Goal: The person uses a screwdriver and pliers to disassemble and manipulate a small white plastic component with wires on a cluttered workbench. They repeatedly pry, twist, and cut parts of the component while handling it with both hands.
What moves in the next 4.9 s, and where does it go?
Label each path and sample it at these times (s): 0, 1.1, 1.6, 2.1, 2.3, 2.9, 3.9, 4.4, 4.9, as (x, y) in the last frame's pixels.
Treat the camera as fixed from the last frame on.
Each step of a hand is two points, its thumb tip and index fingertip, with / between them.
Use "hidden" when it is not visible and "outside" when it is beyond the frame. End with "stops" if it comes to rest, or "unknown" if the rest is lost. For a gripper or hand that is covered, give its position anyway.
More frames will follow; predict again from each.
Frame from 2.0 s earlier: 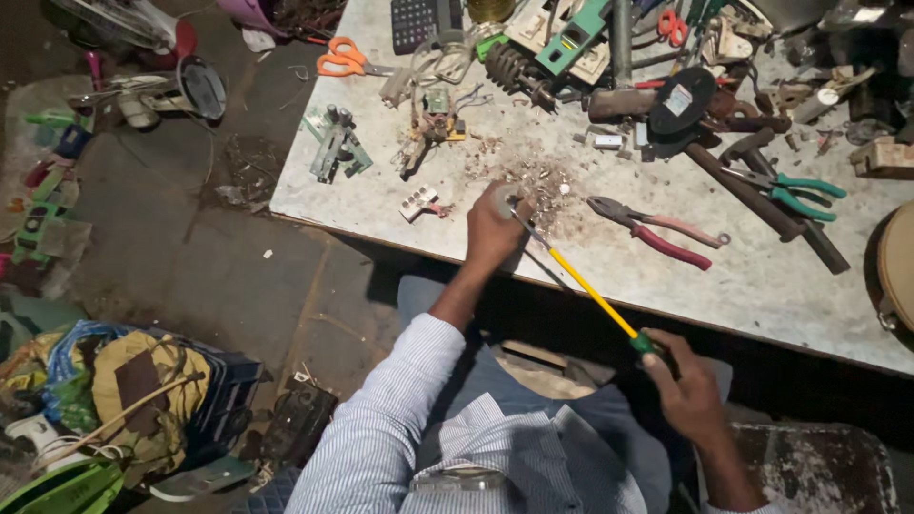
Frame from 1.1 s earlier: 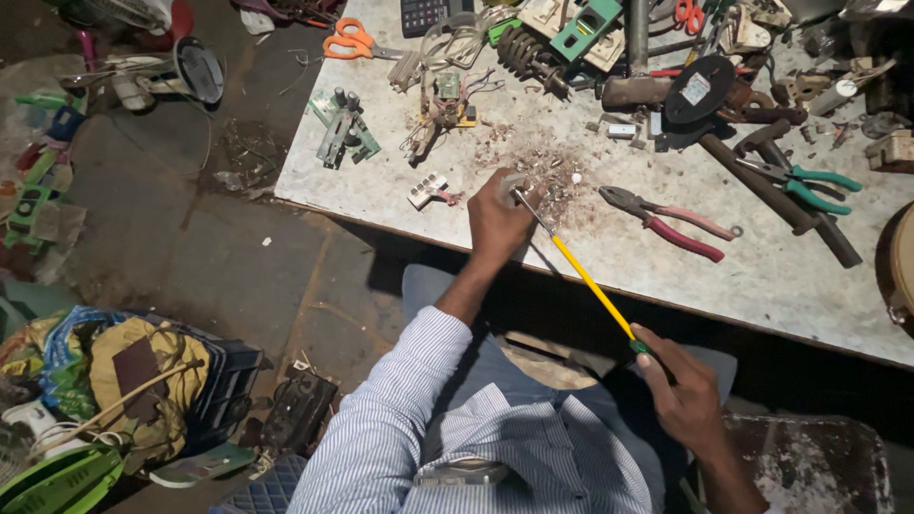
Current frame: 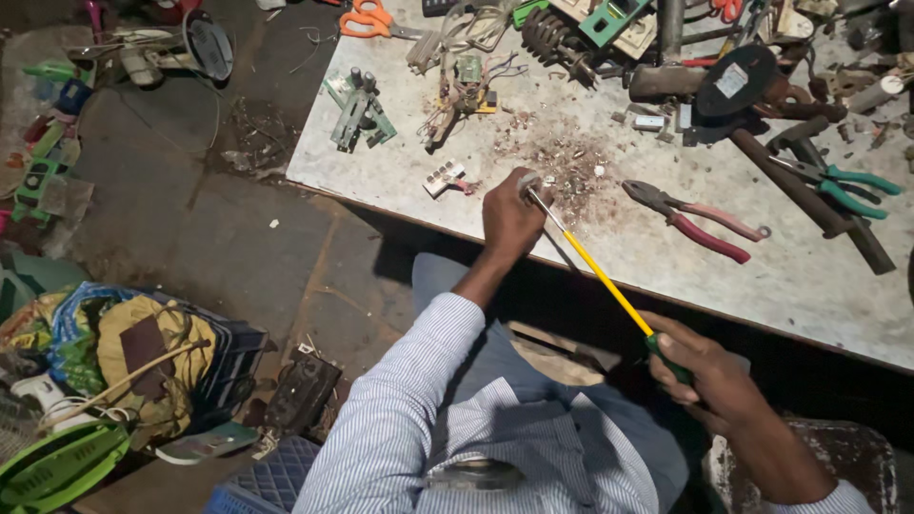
yellow screwdriver with green handle: (611, 286) (640, 264) (629, 277) (638, 275) (636, 278) (632, 279) (642, 264) (656, 252) (667, 240)
left hand: (551, 189)/(537, 177) (529, 190)/(533, 174) (543, 189)/(534, 178) (537, 189)/(535, 180) (535, 189)/(537, 178) (536, 191)/(538, 174) (542, 190)/(537, 172) (539, 193)/(525, 166) (539, 190)/(534, 157)
right hand: (662, 339)/(641, 320) (674, 335)/(681, 300) (673, 320)/(656, 333) (713, 322)/(681, 314) (682, 326)/(688, 349) (689, 326)/(664, 334) (700, 338)/(722, 299) (716, 305)/(733, 284) (733, 291)/(757, 266)

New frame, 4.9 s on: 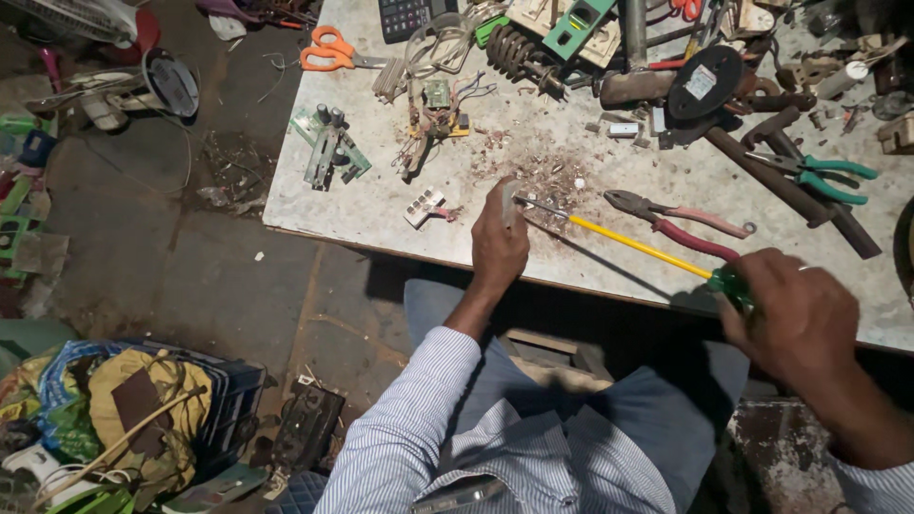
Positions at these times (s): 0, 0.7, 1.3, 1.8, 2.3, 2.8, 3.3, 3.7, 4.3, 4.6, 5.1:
yellow screwdriver with green handle: (650, 251) (660, 231) (675, 224) (671, 221) (670, 224) (693, 206) (682, 205) stops
grey ribbed rectangular component: (510, 200) (513, 192) (515, 190) (513, 187) (515, 189) (518, 189) (523, 189) (524, 190) (517, 190) (524, 192) (527, 188)
right hand: (720, 297)/(740, 270) (706, 260)/(714, 248) (708, 233)/(714, 227) (673, 223)/(693, 219) (653, 229)/(670, 212) (665, 217)/(690, 209) (569, 209)/(573, 200) (535, 191)/(536, 187) (532, 191)/(537, 187) (540, 184)/(543, 182) (541, 185)/(545, 180)

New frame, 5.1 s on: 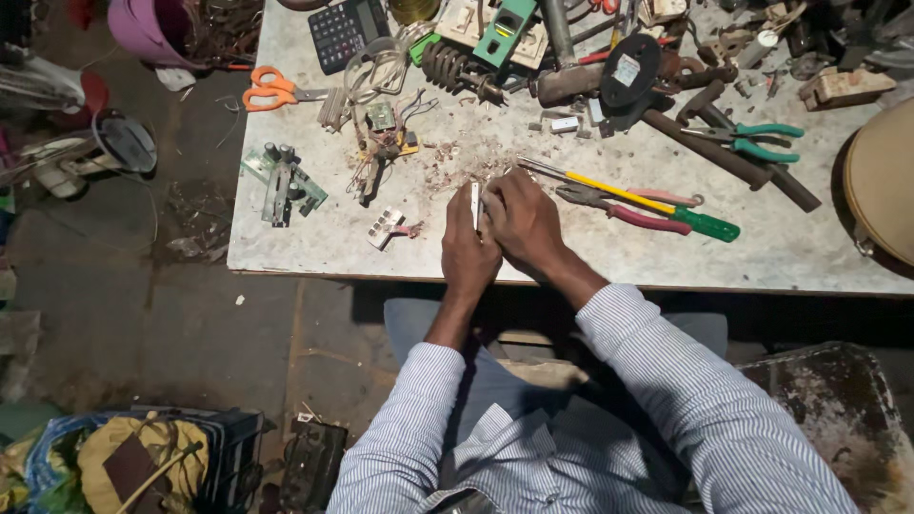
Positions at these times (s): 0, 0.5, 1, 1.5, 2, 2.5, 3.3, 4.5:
grey ribbed rectangular component: (476, 203) (477, 200) (480, 202) (491, 205) (488, 177) (497, 185) (498, 185) (473, 140)
left hand: (485, 214)/(467, 183) (487, 213)/(468, 182) (490, 219)/(468, 183) (490, 225)/(479, 192) (489, 158)/(487, 143) (484, 154)/(484, 164) (491, 197)/(488, 167) (440, 183)/(444, 171)
right hand: (488, 197)/(491, 192) (486, 199)/(490, 194) (493, 198)/(495, 192) (500, 192)/(503, 190) (502, 194)/(503, 189) (505, 189)/(508, 186) (512, 181)/(515, 183) (533, 176)/(535, 171)

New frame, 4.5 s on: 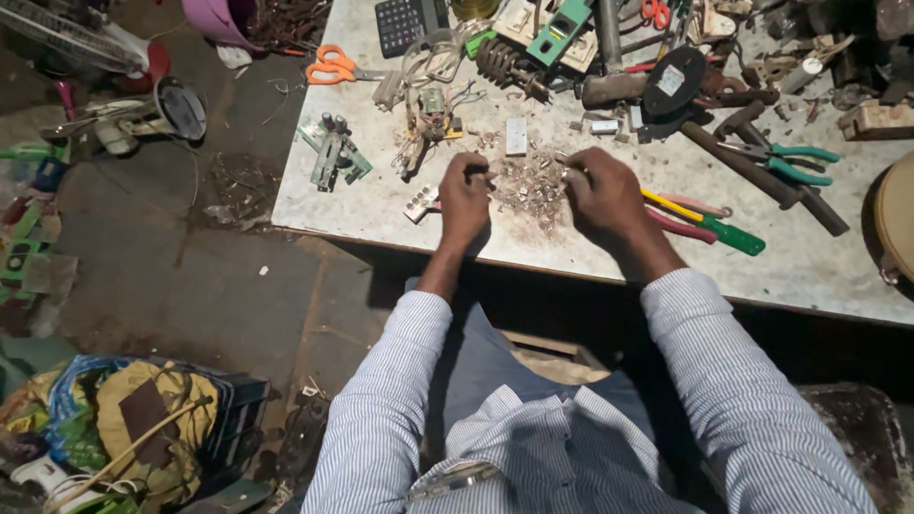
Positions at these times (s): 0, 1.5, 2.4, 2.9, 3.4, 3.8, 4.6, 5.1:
grey ribbed rectangular component: (516, 136) (507, 166) (500, 221) (486, 215) (496, 202) (487, 221) (517, 241) (511, 243)
small bent metal bracket: (591, 117) (591, 117) (591, 117) (591, 117) (532, 207) (510, 229) (535, 220) (525, 227)
left hand: (479, 173)/(485, 162) (503, 179)/(509, 153) (500, 224)/(503, 207) (515, 213)/(503, 212) (510, 191)/(514, 175) (501, 208)/(496, 196) (517, 208)/(532, 208) (514, 225)/(518, 215)
right hand: (572, 172)/(574, 168) (601, 143)/(603, 130) (632, 145)/(639, 134) (611, 151)/(623, 147) (541, 222)/(548, 216) (649, 133)/(649, 122) (559, 214)/(565, 195) (621, 111)/(624, 112)

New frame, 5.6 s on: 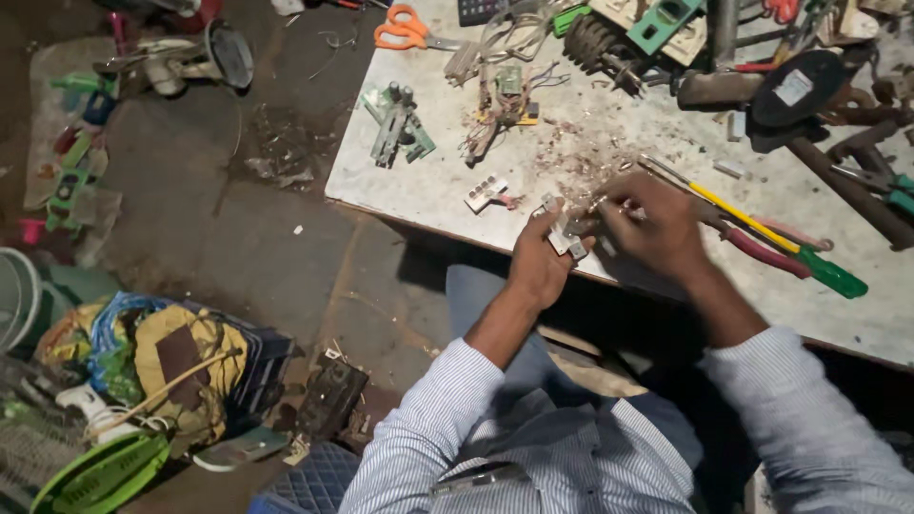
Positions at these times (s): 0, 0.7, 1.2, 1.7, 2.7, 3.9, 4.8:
grey ribbed rectangular component: (561, 237) (400, 29) (446, 49) (453, 52) (439, 53) stops
small bent metal bracket: (576, 247) (408, 21) hidden hidden hidden hidden hidden
shiny metal block: hidden hidden hidden hidden outside (410, 54) (412, 49)
left hand: (551, 211)/(563, 205) (430, 53)/(410, 34) (447, 74)/(428, 50) (442, 88)/(438, 44) (538, 37)/(533, 20) (417, 80)/(409, 62) (592, 34)/(564, 7)
right hand: (603, 205)/(606, 193) (658, 239)/(676, 219) (651, 239)/(670, 218) (649, 237)/(669, 215) stops

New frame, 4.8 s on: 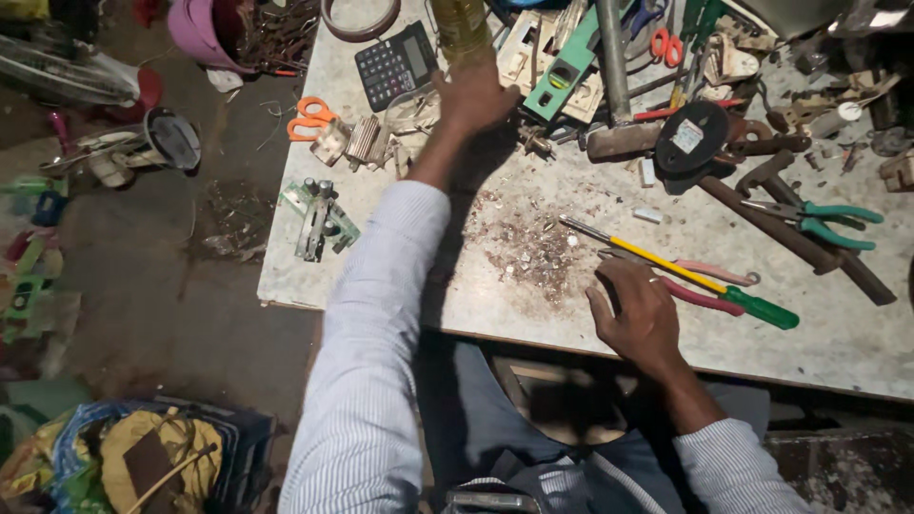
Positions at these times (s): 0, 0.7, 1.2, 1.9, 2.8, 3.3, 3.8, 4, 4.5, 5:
white terminal block with pink wires: (410, 280) (410, 280) (410, 280) (410, 280) (410, 280) (410, 280) (410, 280) (422, 276) (417, 294) (412, 351)
flat grey metal piece: hidden hidden outside (308, 108) (333, 123) hidden hidden hidden hidden hidden
left hand: (516, 91)/(487, 67) (542, 82)/(525, 54) (572, 19)/outside (314, 124)/(299, 116) (331, 133)/(328, 111) (342, 168)/(327, 152) (417, 272)/(427, 236) (412, 268)/(419, 230) (411, 274)/(422, 264) (413, 333)/(415, 294)
right hand: (589, 290)/(602, 268) (589, 290)/(601, 268) (587, 290)/(597, 266) (580, 288)/(590, 269) (578, 290)/(587, 272) (581, 284)/(592, 266) (584, 282)/(594, 264) (590, 281)/(600, 264) (590, 255)/(582, 244) (642, 206)/(655, 190)

